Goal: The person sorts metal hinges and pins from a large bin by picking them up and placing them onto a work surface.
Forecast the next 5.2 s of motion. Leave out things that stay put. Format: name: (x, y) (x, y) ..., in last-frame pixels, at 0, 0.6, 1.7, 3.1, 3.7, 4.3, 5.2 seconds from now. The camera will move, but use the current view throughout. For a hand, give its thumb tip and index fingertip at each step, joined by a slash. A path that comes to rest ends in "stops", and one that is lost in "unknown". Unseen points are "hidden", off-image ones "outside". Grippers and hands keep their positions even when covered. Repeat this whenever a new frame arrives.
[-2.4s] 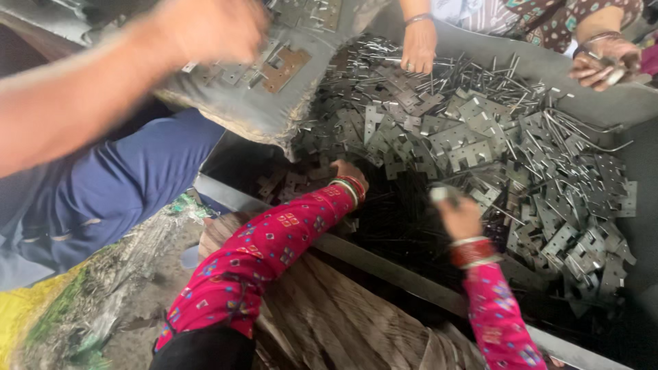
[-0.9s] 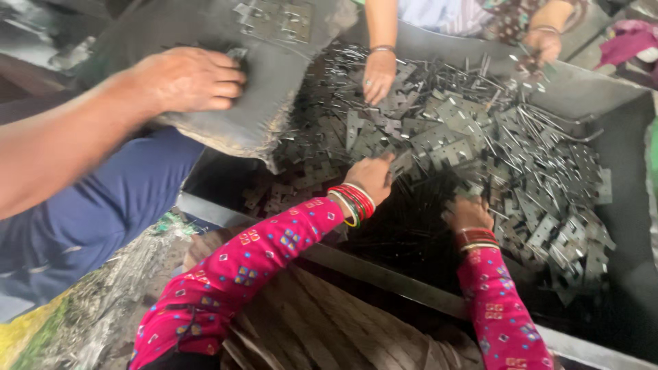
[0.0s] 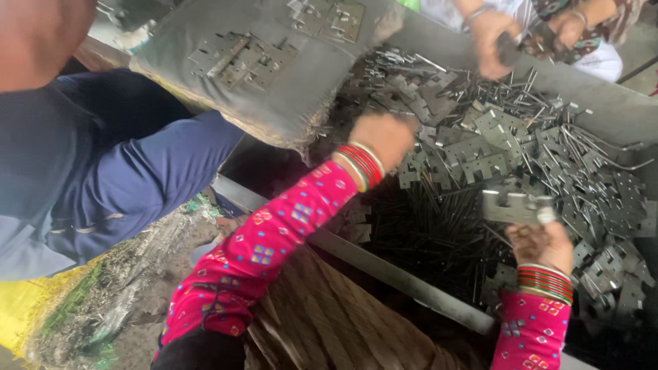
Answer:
steel hinge leaf: (514, 208) (462, 213) (457, 214) hidden hidden hidden hidden
steel hinge leaf: hidden hidden hidden (543, 237) (450, 223) (542, 237) (356, 58)
steel hinge leaf: hidden hidden hidden hidden hidden (449, 141) (365, 50)
left hand: (394, 145)/(394, 142) (375, 209)/(379, 203) (446, 203)/(439, 194) (394, 221)/(396, 215) (389, 211)/(389, 197) (431, 151)/(436, 129) (350, 59)/(349, 43)
right hand: (546, 215)/(536, 213) (450, 216)/(467, 224) (470, 208)/(453, 204) (591, 230)/(567, 229) (448, 242)/(458, 228) (567, 218)/(549, 214) (469, 257)/(482, 238)

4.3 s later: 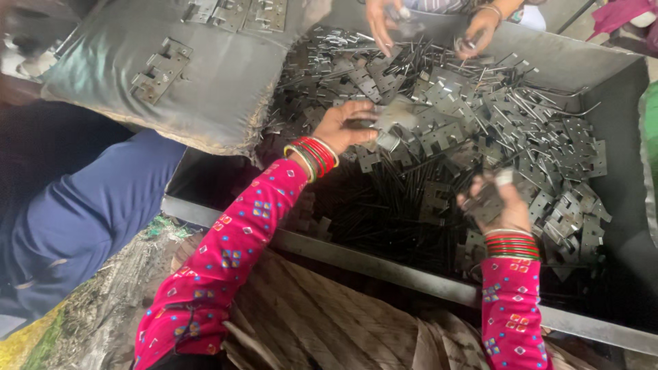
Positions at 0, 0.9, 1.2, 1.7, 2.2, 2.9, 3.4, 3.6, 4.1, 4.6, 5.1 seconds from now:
steel hinge leaf: (493, 200) (278, 51) hidden hidden hidden hidden hidden hidden hidden hidden hidden
steel hinge leaf: (391, 121) (286, 41) hidden hidden hidden hidden hidden hidden hidden hidden hidden
brownish steel hinge leaf: (436, 202) (430, 205) (431, 202) (520, 198) (432, 209) (418, 184) (421, 201) (396, 191) (316, 145) (213, 85) (213, 85)
steel hinge leaf: hidden hidden hidden hidden hidden (369, 147) (411, 194) (394, 183) (309, 139) (204, 83) (204, 83)
left hand: (375, 134)/(376, 111) (272, 53)/(268, 36) (222, 54)/(216, 42) (354, 232)/(355, 227) (333, 225)/(338, 216) (372, 131)/(372, 145) (419, 205)/(414, 191) (392, 186)/(391, 175) (228, 63)/(218, 48) (351, 153)/(348, 148) (269, 123)/(270, 113)
right hand: (512, 178)/(496, 177) (435, 230)/(445, 210) (435, 226)/(442, 206) (562, 201)/(538, 189) (422, 217)/(437, 217) (404, 191)/(408, 183) (438, 189)/(417, 188) (417, 201)/(401, 201) (352, 240)/(363, 219) (366, 246)/(369, 240) (366, 242)/(370, 236)

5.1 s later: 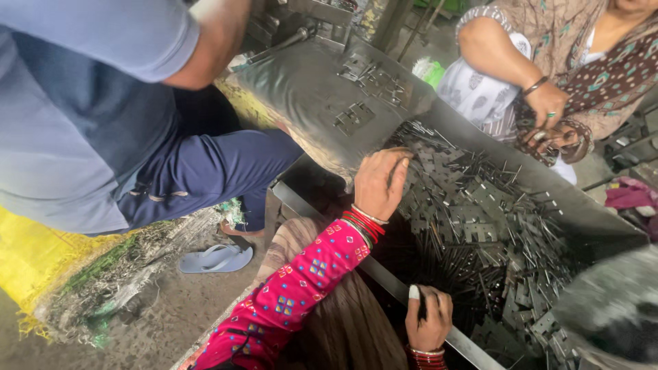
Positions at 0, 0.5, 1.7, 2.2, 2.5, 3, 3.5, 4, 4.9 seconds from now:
steel hinge leaf: hidden hidden hidden hidden (519, 316) (546, 310) (533, 276) (581, 303) hidden
shiny steel hinge leaf: hidden hidden hidden (463, 256) (463, 256) (463, 256) (461, 248) (494, 226) hidden
left hand: (406, 163)/(408, 156) (401, 155)/(407, 149) (423, 213)/(419, 207) (395, 238)/(396, 224) (387, 252)/(390, 242) (394, 256)/(391, 256) (436, 253)/(431, 242) (463, 227)/(456, 224) (354, 103)/(358, 92)
right hand: (414, 291)/(420, 288) (427, 290)/(433, 290) (428, 291)/(434, 287) (467, 290)/(478, 286) (493, 328)/(500, 312) (512, 310)/(515, 313) (504, 276)/(511, 279) (565, 299)/(560, 298) (477, 317)/(493, 302)

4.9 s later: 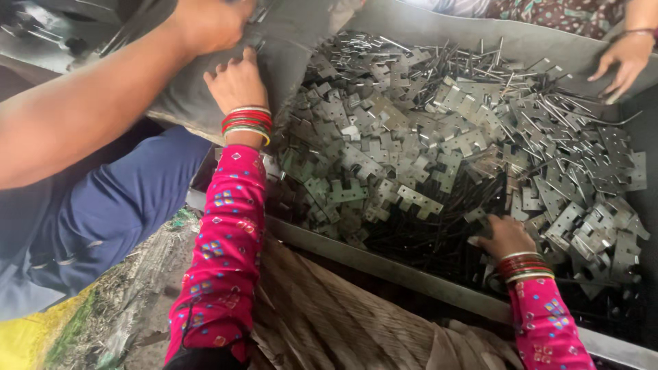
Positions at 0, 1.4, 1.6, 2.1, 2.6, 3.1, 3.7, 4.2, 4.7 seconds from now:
shiny steel hinge leaf: hidden (445, 162) (444, 201) (241, 52) (281, 69) stops
steel hinge leaf: (477, 218) (491, 217) (435, 205) (325, 138) (210, 69) stops
steel hinge leaf: hidden hidden hidden hidden (530, 217) (459, 205) (541, 220) (430, 190) (352, 148)
shiny steel hinge leaf: hidden hidden hidden hidden hidden (394, 197) (406, 136) (423, 181) (265, 46)
left hand: (246, 67)/(245, 52) (411, 163)/(415, 155) (423, 208)/(420, 185) (210, 62)/(206, 44) (407, 215)/(390, 200) (394, 178)/(398, 168) (389, 141)/(398, 119) (417, 189)/(418, 173) (268, 45)/(256, 22)
right hand: (472, 241)/(487, 220) (491, 197)/(476, 194) (437, 186)/(417, 186) (499, 220)/(529, 213) (542, 228)/(544, 224) (451, 210)/(457, 193) (571, 203)/(547, 202) (443, 203)/(432, 195) (502, 252)/(503, 228)

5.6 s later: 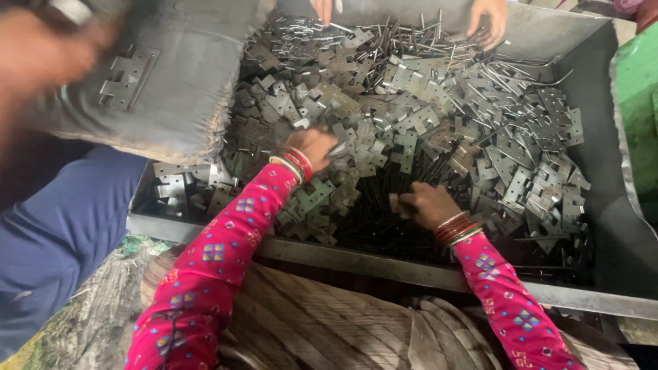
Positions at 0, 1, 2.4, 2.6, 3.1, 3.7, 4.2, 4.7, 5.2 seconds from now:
steel hinge leaf: (401, 203) (385, 154) hidden hidden hidden hidden hidden hidden hidden
steel hinge leaf: (334, 147) (379, 147) hidden hidden hidden hidden hidden hidden hidden
steel hinge leaf: hidden hidden (332, 120) (321, 110) (356, 125) (234, 24) (182, 65) stops
steel hinge leaf: hidden hidden hidden (413, 177) (439, 192) (226, 26) (166, 63) stops
steel hinge leaf: hidden hidden hidden hidden hidden hidden (449, 181) (400, 217) (498, 172)
shiny steel hinge leaf: hidden hidden hidden hidden hidden hidden hidden (326, 142) (341, 102)
left hand: (327, 159)/(331, 148) (372, 172)/(377, 148) (333, 140)/(331, 134) (337, 128)/(335, 121) (349, 118)/(350, 114) (222, 55)/(222, 47) (360, 145)/(333, 150) (346, 167)/(327, 132) (331, 93)/(332, 93)
right hand: (411, 213)/(405, 203) (449, 175)/(468, 162) (384, 212)/(386, 198) (400, 185)/(408, 178) (433, 175)/(423, 172) (417, 200)/(425, 187) (448, 176)/(441, 172) (401, 236)/(404, 212) (475, 175)/(470, 170)

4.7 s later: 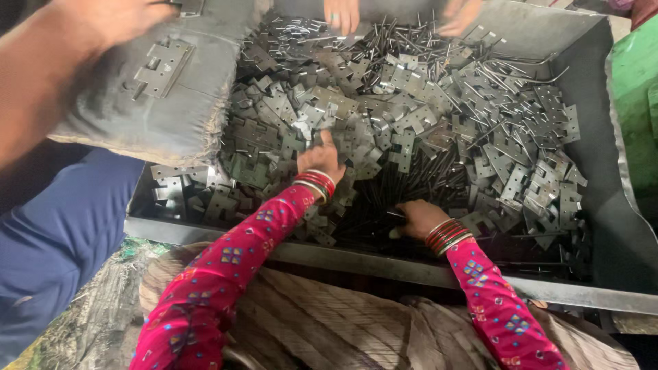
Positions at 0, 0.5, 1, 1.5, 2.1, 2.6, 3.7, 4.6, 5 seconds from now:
steel hinge leaf: (397, 215) (492, 168) (395, 184) (159, 57) (127, 75) (127, 75) (127, 75) (127, 75) hidden
shiny steel hinge leaf: (321, 142) (334, 102) (389, 176) (162, 55) (139, 73) (139, 73) (139, 73) (139, 73) hidden
steel hinge leaf: hidden hidden hidden hidden hidden (527, 184) (506, 169) (343, 100) (138, 61)
shiny steel hinge leaf: hidden hidden hidden hidden (373, 159) (373, 157) (370, 154) (338, 98) (143, 57)
left hand: (341, 166)/(322, 132) (324, 92)/(326, 92) (385, 188)/(387, 169) (143, 69)/(136, 52) (362, 184)/(361, 181) (364, 176)/(365, 172) (366, 137)/(364, 132) (328, 126)/(324, 96) (104, 45)/(96, 33)
right hand: (398, 234)/(400, 210) (469, 172)/(465, 167) (413, 177)/(395, 178) (457, 207)/(466, 189) (445, 209)/(460, 199) (525, 187)/(532, 168) (500, 153)/(495, 148) (433, 206)/(446, 193) (449, 234)/(449, 205)

